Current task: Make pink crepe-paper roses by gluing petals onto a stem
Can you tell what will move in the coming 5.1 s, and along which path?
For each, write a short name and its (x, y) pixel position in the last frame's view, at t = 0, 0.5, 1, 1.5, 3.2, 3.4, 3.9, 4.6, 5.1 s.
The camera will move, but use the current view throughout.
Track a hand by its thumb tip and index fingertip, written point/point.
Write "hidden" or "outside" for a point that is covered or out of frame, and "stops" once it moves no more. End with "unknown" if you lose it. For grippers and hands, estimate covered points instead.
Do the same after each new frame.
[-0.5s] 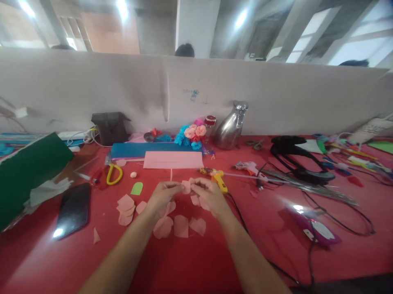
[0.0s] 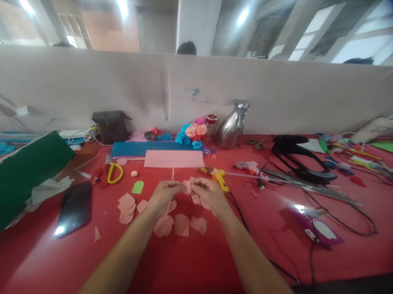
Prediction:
small pink crepe-paper petal: (187, 186) (185, 192) (184, 194) (183, 190) (172, 184) (173, 188) (173, 186) (172, 190) (172, 190)
yellow hot glue gun: (219, 177) (219, 177) (219, 177) (219, 177) (218, 175) (219, 174) (220, 169) (198, 184) (194, 185)
left hand: (188, 185)/(187, 188) (190, 186)/(187, 188) (188, 188)/(185, 182) (186, 184)/(184, 180) (172, 184)/(172, 185) (172, 188)/(173, 185) (171, 187)/(172, 187) (171, 188)/(168, 183) (172, 188)/(168, 185)
right hand: (191, 184)/(191, 186) (190, 185)/(190, 189) (188, 187)/(187, 187) (188, 190)/(188, 185) (217, 182)/(221, 181) (216, 181)/(218, 180) (210, 171)/(211, 169) (193, 190)/(193, 190) (189, 192)/(190, 190)

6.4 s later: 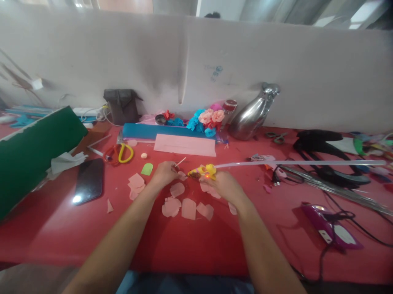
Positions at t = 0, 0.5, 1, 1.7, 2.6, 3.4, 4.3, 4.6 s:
thin pink-wrapped stem: (179, 163) (179, 164) (175, 157) (184, 161) (193, 162) stops
small pink crepe-paper petal: (182, 176) (183, 176) (186, 171) (192, 171) (202, 159) stops
yellow hot glue gun: (208, 171) (214, 168) (233, 162) (235, 168) stops
left hand: (182, 176)/(178, 171) (180, 175)/(179, 172) (182, 169)/(182, 170) (188, 170)/(187, 160) (195, 164)/(194, 172) (198, 169)/(196, 173) (197, 167)/(195, 167) (197, 166)/(194, 166)
right hand: (200, 178)/(205, 179) (206, 171)/(210, 179) (230, 164)/(233, 167) unknown

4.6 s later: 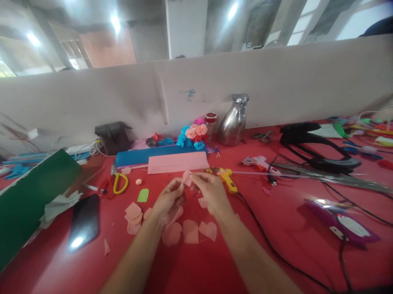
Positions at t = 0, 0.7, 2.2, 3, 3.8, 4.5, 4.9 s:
thin pink-wrapped stem: (183, 183) (181, 184) (181, 185) (181, 181) (180, 179) (176, 178) (176, 180)
small pink crepe-paper petal: (187, 178) (187, 179) (186, 182) (185, 176) (185, 176) (178, 173) (177, 174)
left hand: (186, 184)/(184, 184) (185, 184)/(183, 185) (182, 182)/(183, 186) (181, 179)/(184, 183) (180, 179)/(182, 180) (177, 180)/(177, 179) (176, 180)/(177, 181)
right hand: (191, 173)/(188, 179) (187, 180)/(187, 180) (186, 180)/(186, 184) (187, 178)/(186, 180) (188, 178)/(186, 180) (178, 186)/(174, 183) (178, 188)/(174, 183)

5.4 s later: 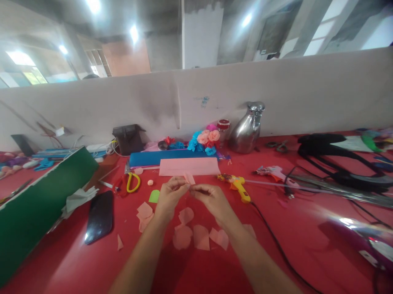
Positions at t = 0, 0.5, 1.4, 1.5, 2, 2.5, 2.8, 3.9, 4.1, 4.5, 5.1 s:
left hand: (190, 184)/(191, 185) (190, 185)/(191, 187) (190, 186)/(190, 187) (190, 186)/(191, 187) (189, 185)/(190, 185) (187, 183)/(187, 182) (188, 183)/(190, 181) (190, 187)/(190, 188) (189, 186)/(189, 187) (189, 186)/(189, 187) (191, 188)/(186, 192)

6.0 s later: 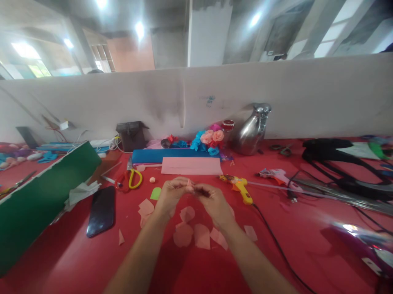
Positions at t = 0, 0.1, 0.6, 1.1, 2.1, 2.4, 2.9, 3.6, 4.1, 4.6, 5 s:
right hand: (190, 191)/(188, 188) (191, 190)/(188, 188) (191, 190)/(187, 187) (192, 190)/(189, 187) (199, 186)/(200, 180) (198, 187)/(196, 185) (199, 187)/(197, 189) (197, 188)/(196, 188) (198, 188)/(198, 188) (194, 191)/(190, 189) (192, 192)/(189, 191)

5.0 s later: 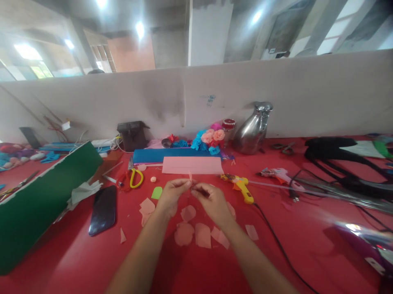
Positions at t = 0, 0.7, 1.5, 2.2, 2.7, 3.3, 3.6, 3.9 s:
thin pink-wrapped stem: (191, 182) (192, 182) (192, 184) (192, 184) (193, 183) (181, 179) (171, 176) (174, 175)
small pink crepe-paper petal: (190, 177) (191, 178) (195, 181) (196, 182) (199, 181) (186, 177) (174, 173) (176, 172)
left hand: (192, 183)/(194, 181) (194, 185)/(195, 184) (193, 185)/(193, 183) (192, 186)/(194, 184) (195, 183)/(196, 184) (184, 179)/(185, 178) (176, 175)/(175, 174) (179, 176)/(177, 175)
right hand: (193, 191)/(190, 190) (192, 190)/(189, 192) (197, 187)/(196, 182) (198, 187)/(202, 180) (202, 185)/(201, 182) (202, 184)/(199, 184) (193, 182)/(189, 183) (192, 181)/(189, 181)

